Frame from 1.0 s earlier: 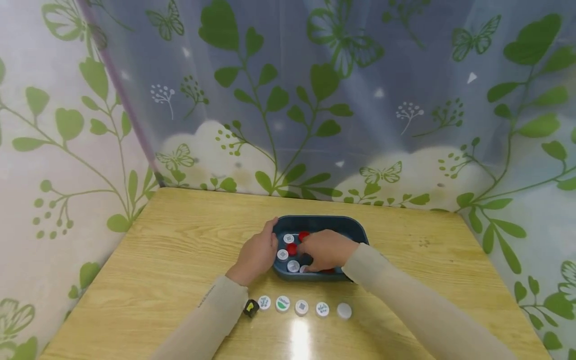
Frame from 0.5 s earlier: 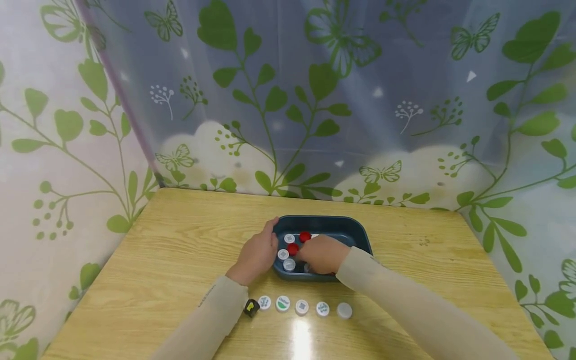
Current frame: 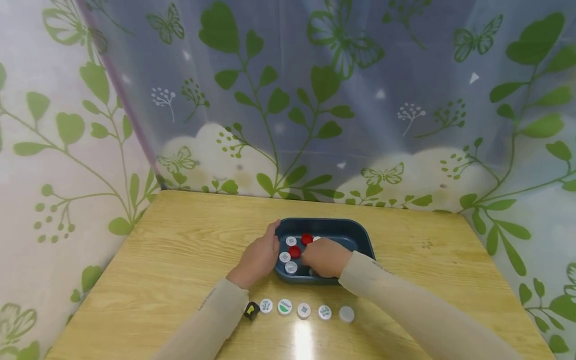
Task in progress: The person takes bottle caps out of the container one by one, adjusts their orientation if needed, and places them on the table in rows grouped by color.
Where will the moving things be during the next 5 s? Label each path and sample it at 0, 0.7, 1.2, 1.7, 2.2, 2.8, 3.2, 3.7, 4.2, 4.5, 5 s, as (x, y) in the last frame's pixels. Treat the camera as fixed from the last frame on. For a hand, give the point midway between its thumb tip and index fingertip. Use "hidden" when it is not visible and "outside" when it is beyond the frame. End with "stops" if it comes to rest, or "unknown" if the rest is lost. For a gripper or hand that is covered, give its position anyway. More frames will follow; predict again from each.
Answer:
white bottle cap with pink print: hidden hidden (305, 258) (285, 337) (269, 338) (263, 346) (265, 345) (259, 343) (260, 338) stops
left hand: (280, 227) (280, 226) (280, 227) (277, 227) (275, 239) (279, 257) stops
right hand: (310, 266) (308, 266) (304, 257) (282, 327) (266, 332) (264, 343) (264, 340) (262, 340) (265, 342) (262, 328) (309, 239)

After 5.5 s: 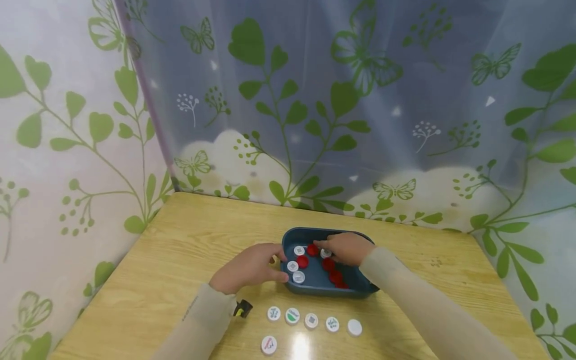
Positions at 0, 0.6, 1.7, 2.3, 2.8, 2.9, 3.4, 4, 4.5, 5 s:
white bottle cap with QR code: (325, 254) hidden hidden (311, 284) (297, 348) (297, 348) (293, 349) stops
right hand: (323, 250) (339, 261) (338, 260) (311, 279) (294, 344) (294, 344) (289, 344) (289, 333) (313, 252) (303, 271)

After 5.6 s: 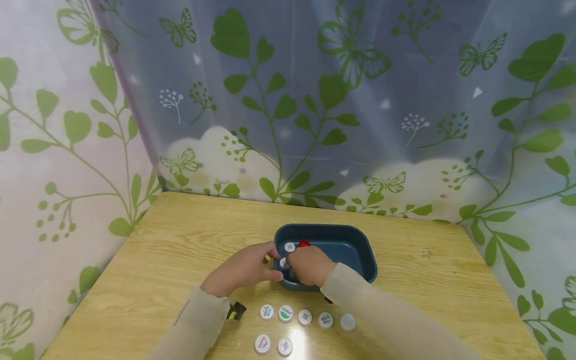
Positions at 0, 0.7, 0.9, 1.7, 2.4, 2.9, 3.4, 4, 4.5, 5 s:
white bottle cap with QR code: (292, 273) (291, 274) (291, 274) (293, 271) (312, 294) (308, 355) (309, 353) (307, 348) stops
right hand: (295, 267) (294, 267) (294, 267) (294, 264) (309, 292) (305, 346) (308, 347) (304, 343) (300, 325) (304, 249)

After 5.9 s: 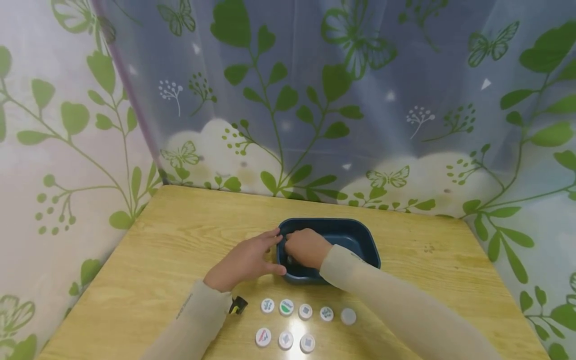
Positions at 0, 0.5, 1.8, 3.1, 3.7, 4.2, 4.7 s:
white bottle cap with QR code: (290, 259) hidden (325, 299) (334, 344) stops
right hand: (291, 252) (291, 252) (326, 294) (330, 339) (330, 339) (330, 276) (306, 233)

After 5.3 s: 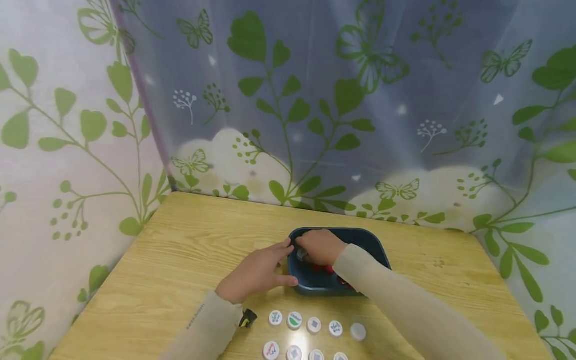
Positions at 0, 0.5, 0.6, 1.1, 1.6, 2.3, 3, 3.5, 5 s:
white bottle cap with QR code: (301, 255) (303, 259) (303, 259) hidden hidden (323, 266) (364, 359) stops
red bottle cap: (357, 282) (357, 282) (357, 282) (357, 282) (357, 282) (357, 282) (357, 282) (357, 282) (355, 270)
right hand: (302, 251) (300, 251) (300, 250) (298, 250) (297, 252) (322, 267) (356, 354) (355, 350) (350, 269)

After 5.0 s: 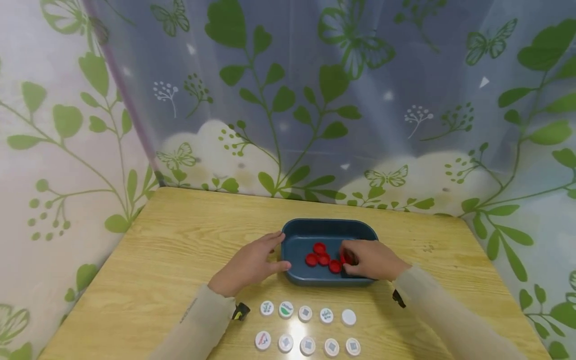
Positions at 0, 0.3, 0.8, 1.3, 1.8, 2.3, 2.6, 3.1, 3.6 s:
red bottle cap: (345, 259) (343, 254) (345, 253) (347, 247) (304, 327) outside outside outside outside
right hand: (340, 258) (337, 253) (338, 254) (339, 246) (298, 318) outside outside outside (258, 352)

